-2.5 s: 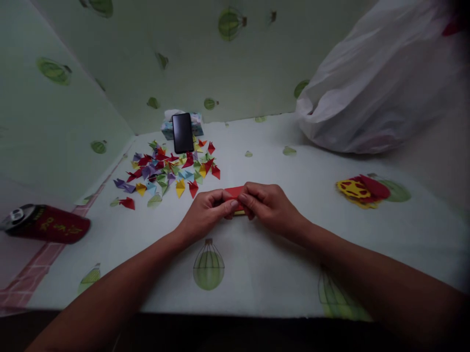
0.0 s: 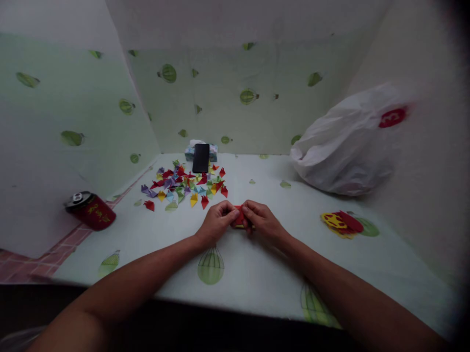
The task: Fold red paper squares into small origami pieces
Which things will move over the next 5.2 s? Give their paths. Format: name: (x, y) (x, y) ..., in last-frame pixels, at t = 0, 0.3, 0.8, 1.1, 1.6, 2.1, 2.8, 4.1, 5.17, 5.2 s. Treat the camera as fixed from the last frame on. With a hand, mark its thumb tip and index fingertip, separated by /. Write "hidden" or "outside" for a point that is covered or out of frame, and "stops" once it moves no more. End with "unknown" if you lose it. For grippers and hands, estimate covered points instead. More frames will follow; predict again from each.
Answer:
left hand: (241, 211)/(234, 217) (246, 220)/(238, 222) (241, 208)/(235, 212) stops
right hand: (240, 207)/(245, 219) (239, 208)/(250, 222) (238, 209)/(243, 221) (239, 207)/(242, 217) (237, 216)/(240, 226) (235, 219)/(239, 228) (239, 207)/(243, 214) (240, 211)/(244, 217) (237, 219)/(244, 226) (237, 219)/(244, 226)

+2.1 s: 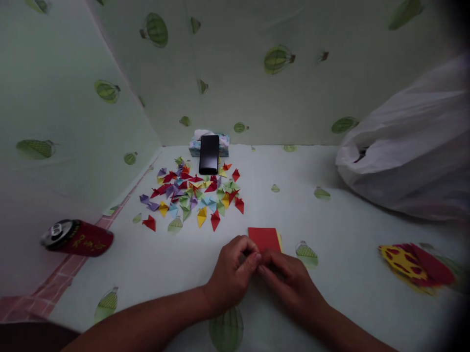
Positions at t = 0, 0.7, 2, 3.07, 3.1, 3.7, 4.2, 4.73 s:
folded red origami paper: (261, 262) (263, 253) (265, 256) (261, 263) (261, 263) (270, 265) (271, 259) (266, 253)
left hand: (261, 253)/(255, 264) (265, 247)/(256, 249) (268, 255)/(261, 251) (264, 253)/(256, 264) (265, 253)/(256, 265) (274, 265)/(262, 274) (271, 258)/(263, 266) (267, 251)/(260, 253)
right hand: (258, 265)/(264, 278) (265, 252)/(269, 258) (265, 256)/(271, 264) (261, 267)/(272, 280) (261, 268)/(273, 280) (267, 254)/(275, 270) (274, 244)/(278, 268) (269, 250)/(273, 255)

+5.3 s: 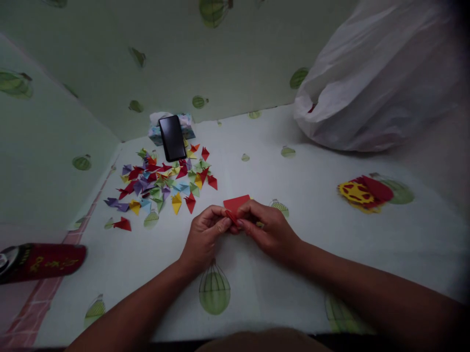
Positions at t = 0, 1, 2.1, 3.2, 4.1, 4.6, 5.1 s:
folded red origami paper: (233, 218) (234, 218) (234, 221) (235, 218) (233, 219) (229, 222) (232, 228)
right hand: (239, 221)/(241, 226) (240, 219)/(242, 217) (234, 226)/(242, 231) (238, 220)/(247, 224) (234, 228)/(247, 246) (236, 216)/(251, 231) (232, 223)/(242, 225)

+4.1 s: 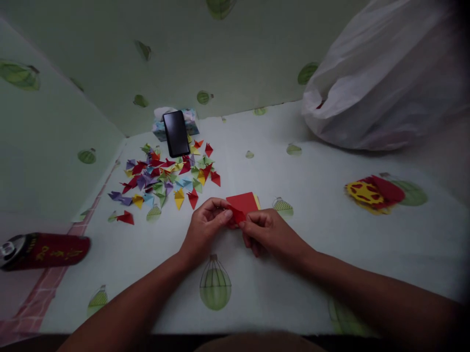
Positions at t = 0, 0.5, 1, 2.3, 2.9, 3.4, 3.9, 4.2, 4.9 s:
folded red origami paper: (236, 215) (231, 217) (234, 224) (237, 227) stops
left hand: (233, 211)/(230, 208) (229, 211)/(227, 212) (237, 215)/(230, 217) (239, 217)/(234, 218) (240, 218)/(236, 219) (241, 221)/(237, 223) (243, 224)/(239, 227) (241, 221)/(238, 225) (238, 214)/(238, 223)
right hand: (236, 224)/(249, 242) (239, 211)/(254, 227) (235, 218)/(245, 222) (235, 218)/(245, 223) (239, 220)/(246, 229) (238, 219)/(247, 228) (237, 220)/(245, 227) (238, 214)/(246, 225) (236, 217)/(246, 221)

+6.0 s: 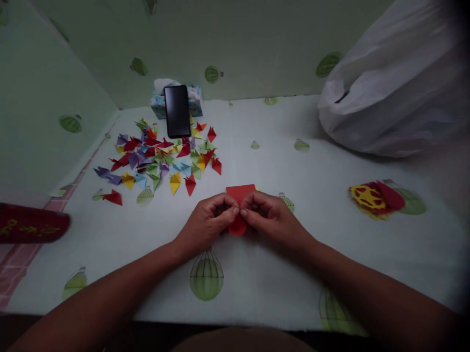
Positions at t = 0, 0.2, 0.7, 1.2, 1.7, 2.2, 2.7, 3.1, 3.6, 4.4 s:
folded red origami paper: (238, 221) (239, 222) (238, 221) (238, 223) (238, 225) (237, 227) (236, 217) (236, 210) (239, 209) (240, 212)
left hand: (242, 208)/(238, 215) (243, 208)/(238, 215) (243, 209)/(239, 216) (243, 214)/(237, 217) (244, 220)/(238, 221) (246, 220)/(242, 223) (240, 209)/(235, 212) (229, 203)/(223, 204) (235, 211)/(227, 211) (236, 210)/(226, 212)
right hand: (240, 212)/(249, 218) (240, 213)/(248, 217) (238, 213)/(246, 215) (235, 215)/(246, 215) (237, 213)/(243, 216) (241, 205)/(247, 215) (238, 207)/(244, 215) (240, 207)/(244, 207) stops

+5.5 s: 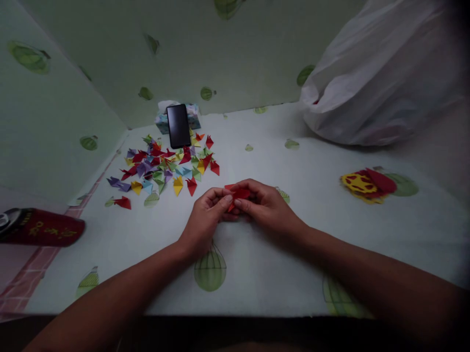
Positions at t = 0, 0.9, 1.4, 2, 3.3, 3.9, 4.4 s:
right hand: (234, 202)/(231, 196) (237, 200)/(237, 192) (236, 201)/(238, 192) (234, 200)/(238, 197) (234, 198)/(239, 201) stops

